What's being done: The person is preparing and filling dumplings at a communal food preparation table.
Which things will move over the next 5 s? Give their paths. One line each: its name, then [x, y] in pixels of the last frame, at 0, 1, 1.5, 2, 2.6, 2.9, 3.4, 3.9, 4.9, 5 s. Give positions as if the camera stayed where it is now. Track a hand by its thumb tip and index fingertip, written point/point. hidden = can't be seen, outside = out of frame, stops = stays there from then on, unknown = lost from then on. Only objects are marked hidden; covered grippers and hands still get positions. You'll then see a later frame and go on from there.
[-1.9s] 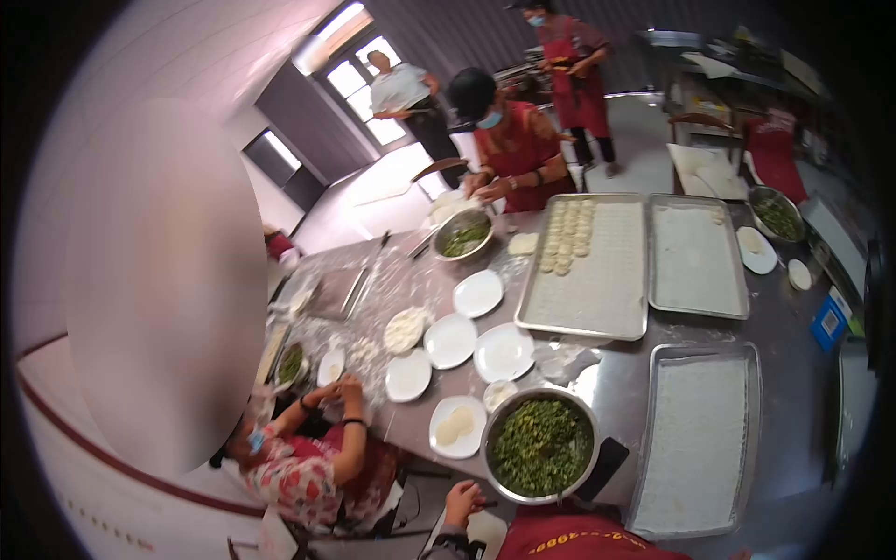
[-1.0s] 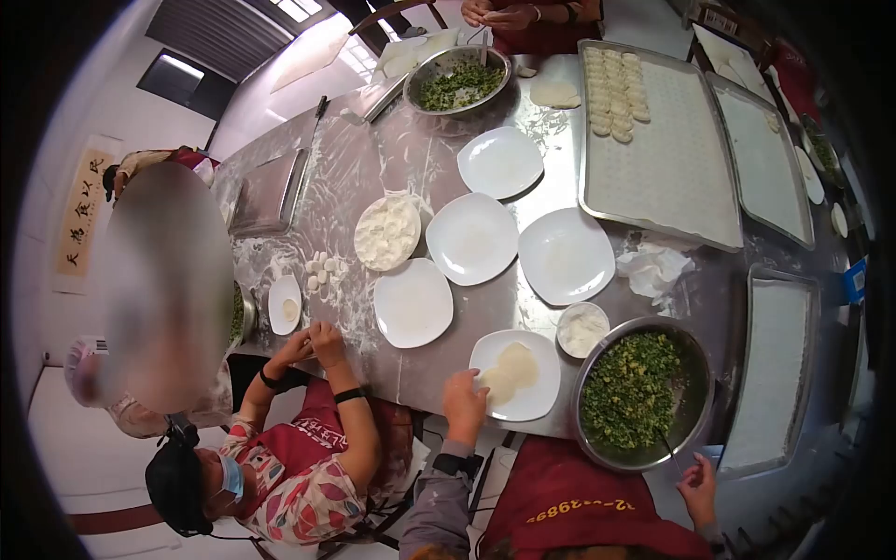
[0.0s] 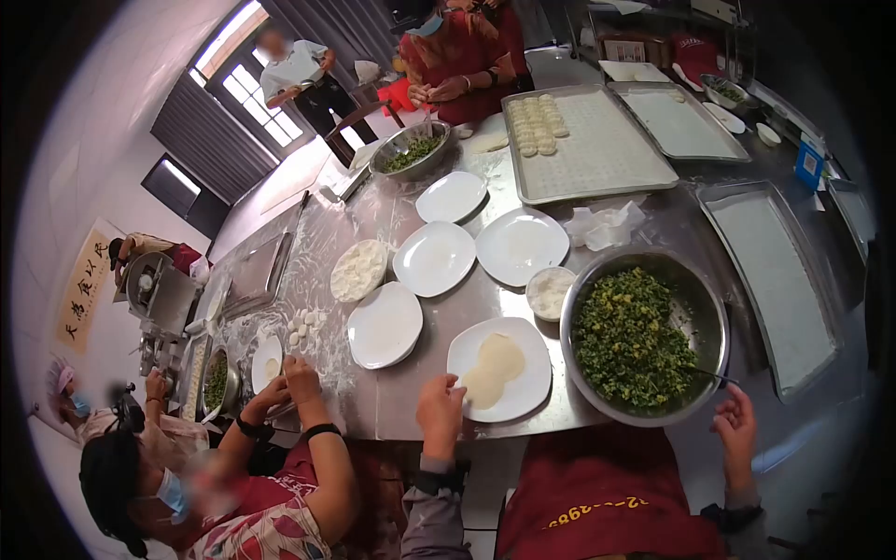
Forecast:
round dumpling wrapper: [482, 386] [490, 359] [501, 355] [496, 365] [492, 370] [561, 381] [585, 377] [508, 381] [498, 392] [499, 390]
flat metal filling spatula: [707, 374] [691, 372] [709, 376] [710, 375] [724, 358] [710, 340] [700, 350] [710, 363] stops
left hand: [461, 391]/[453, 381] [483, 344]/[476, 342] [503, 342]/[493, 337] [487, 368]/[488, 361] [486, 372]/[485, 353] [557, 388]/[559, 365] [570, 378]/[584, 360] [485, 384]/[501, 366] [487, 384]/[488, 361] [491, 385]/[492, 365]
right hand: [718, 422]/[728, 389] [705, 379]/[707, 372] [732, 385]/[729, 378] [731, 380]/[727, 373] [743, 359]/[736, 355] [729, 337]/[725, 333] [719, 345]/[709, 346] [734, 362]/[728, 360] [729, 370]/[724, 364] [732, 369]/[727, 364]

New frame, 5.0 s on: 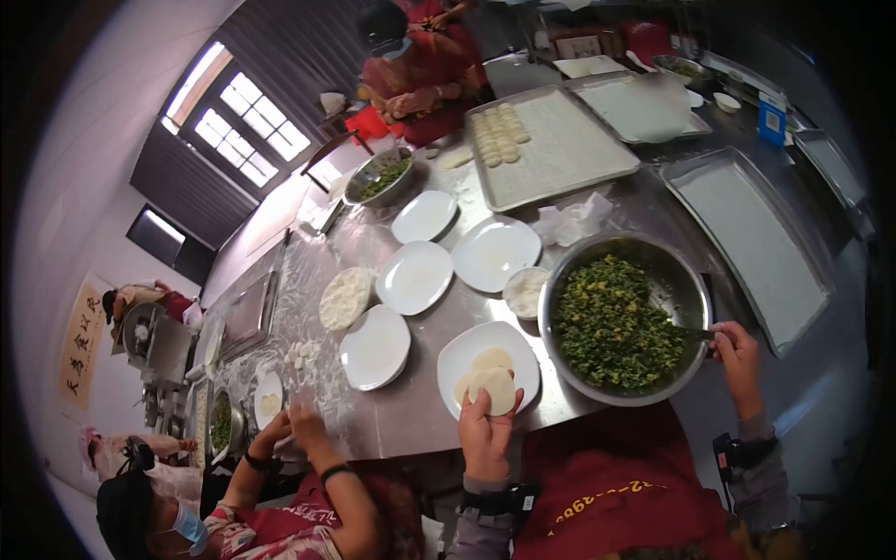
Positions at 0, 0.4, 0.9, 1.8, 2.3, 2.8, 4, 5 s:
round dumpling wrapper: [491, 391] [488, 390] [500, 386] [606, 347] [655, 327] [637, 333] [628, 350] [630, 391]
flat metal filling spatula: [697, 335] [680, 304] [685, 289] [694, 313] [682, 323] [669, 342] [690, 335] [698, 338]
left hand: [482, 387]/[481, 368] [481, 391]/[483, 375] [493, 386]/[491, 370] [566, 337]/[599, 330] [615, 309]/[650, 303] [593, 320]/[632, 310] [582, 338]/[623, 328] [597, 381]/[631, 370]
right hand: [718, 333]/[712, 329] [698, 315]/[696, 310] [705, 292]/[700, 288] [714, 302]/[707, 302] [719, 343]/[714, 331] [707, 371]/[705, 355] [732, 327]/[723, 322] [654, 402]/[660, 393]

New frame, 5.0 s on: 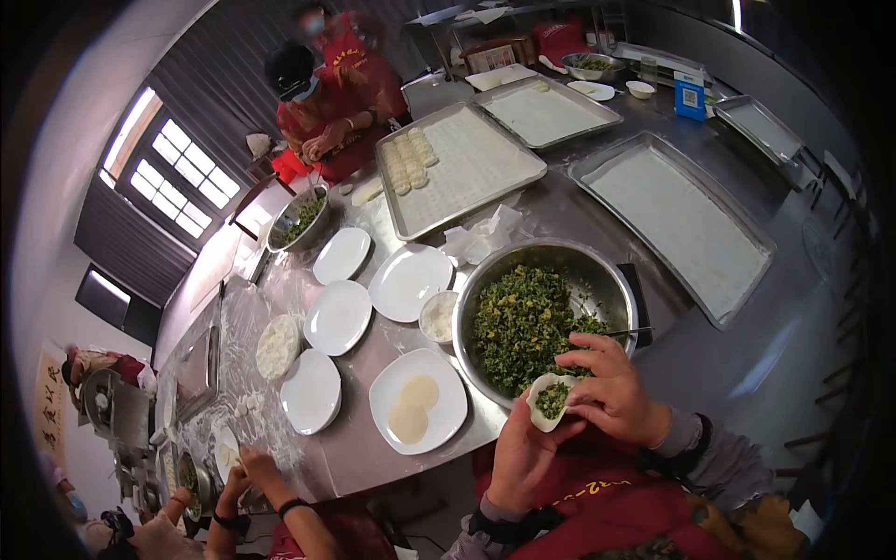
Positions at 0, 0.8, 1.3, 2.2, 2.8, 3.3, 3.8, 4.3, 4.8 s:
round dumpling wrapper: [550, 400] [543, 403] [544, 398] [512, 414] [542, 404] [545, 407] [551, 405] [555, 406] [561, 406]
left hand: [511, 398]/[549, 379] [550, 417]/[533, 382] [553, 413]/[537, 385] [526, 419]/[510, 393] [553, 412]/[534, 387] [553, 416]/[538, 389] [562, 413]/[554, 388] stops
right hand: [574, 409]/[578, 400] [577, 396]/[575, 387] [570, 407]/[578, 392] [546, 404]/[548, 400] [565, 404]/[574, 399] [565, 408]/[571, 388] [574, 403]/[584, 391] [580, 403]/[584, 394] [583, 404]/[589, 394]

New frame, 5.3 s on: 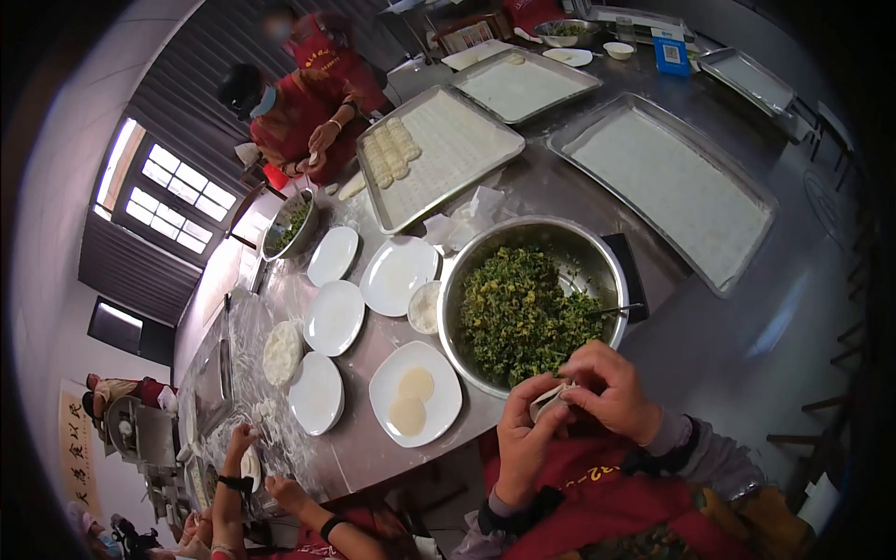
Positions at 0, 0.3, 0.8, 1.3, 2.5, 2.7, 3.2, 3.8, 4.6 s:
right hand: [567, 392]/[572, 381] [568, 397]/[575, 385] [568, 391]/[574, 378] [569, 397]/[576, 385] [562, 394]/[566, 383] [562, 396]/[567, 385] [562, 401]/[569, 387] [559, 398]/[565, 390] [555, 401]/[552, 381]

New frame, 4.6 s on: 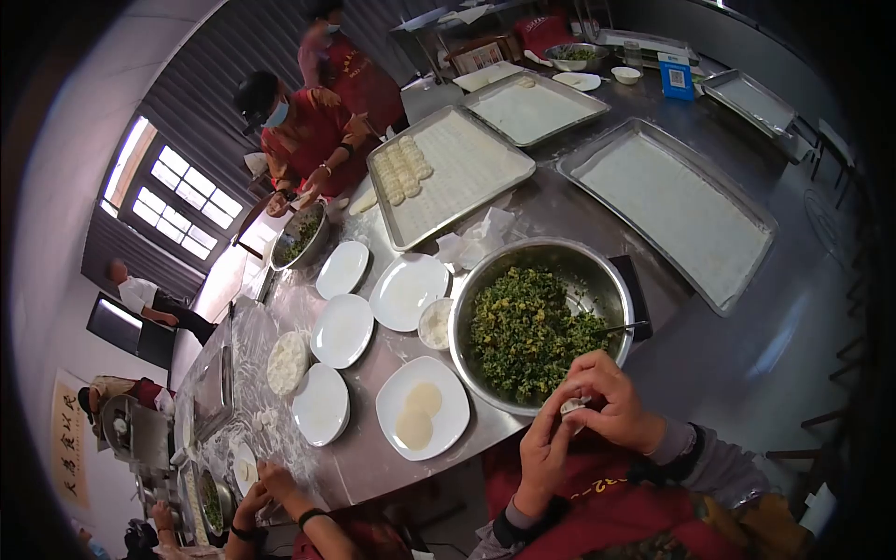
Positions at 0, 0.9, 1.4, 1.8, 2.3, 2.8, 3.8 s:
round dumpling wrapper: [574, 406] [575, 429] [568, 419] [573, 406] [582, 397] [585, 401] [580, 414]
left hand: [571, 419]/[559, 383] [582, 427]/[571, 404] [575, 424]/[556, 403] [571, 423]/[559, 391] [536, 405]/[568, 382] [534, 404]/[579, 378] [530, 406]/[580, 389]
right hand: [565, 412]/[564, 393] [573, 425]/[564, 419] [568, 419]/[561, 410] [573, 408]/[567, 399] [585, 397]/[574, 375] [589, 399]/[580, 375] [577, 414]/[565, 402]

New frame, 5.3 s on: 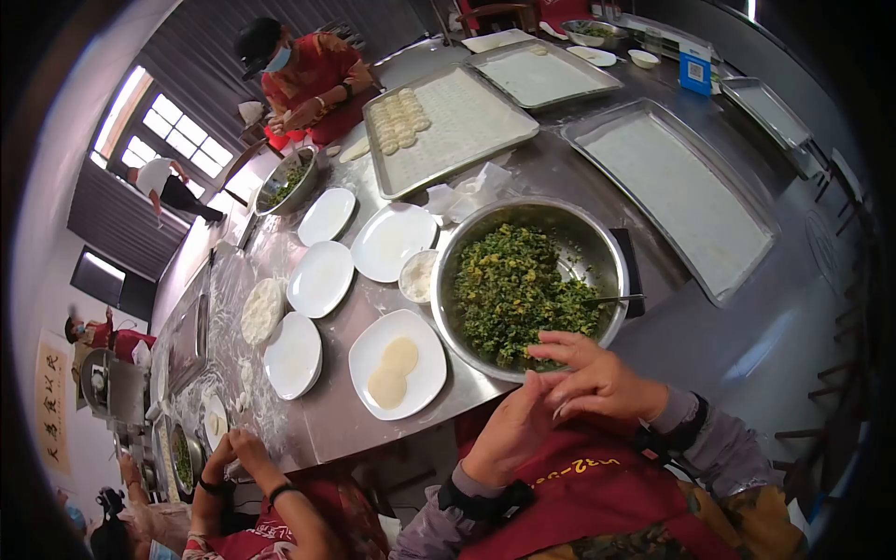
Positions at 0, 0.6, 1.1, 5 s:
round dumpling wrapper: [559, 410] [567, 401] [570, 390] [394, 173]
left hand: [530, 369]/[578, 374] [520, 368]/[577, 364] [515, 369]/[572, 354] [338, 412]/[337, 412]
right hand: [562, 413]/[557, 408] [571, 391]/[559, 382] [569, 394]/[560, 365] [402, 168]/[400, 164]

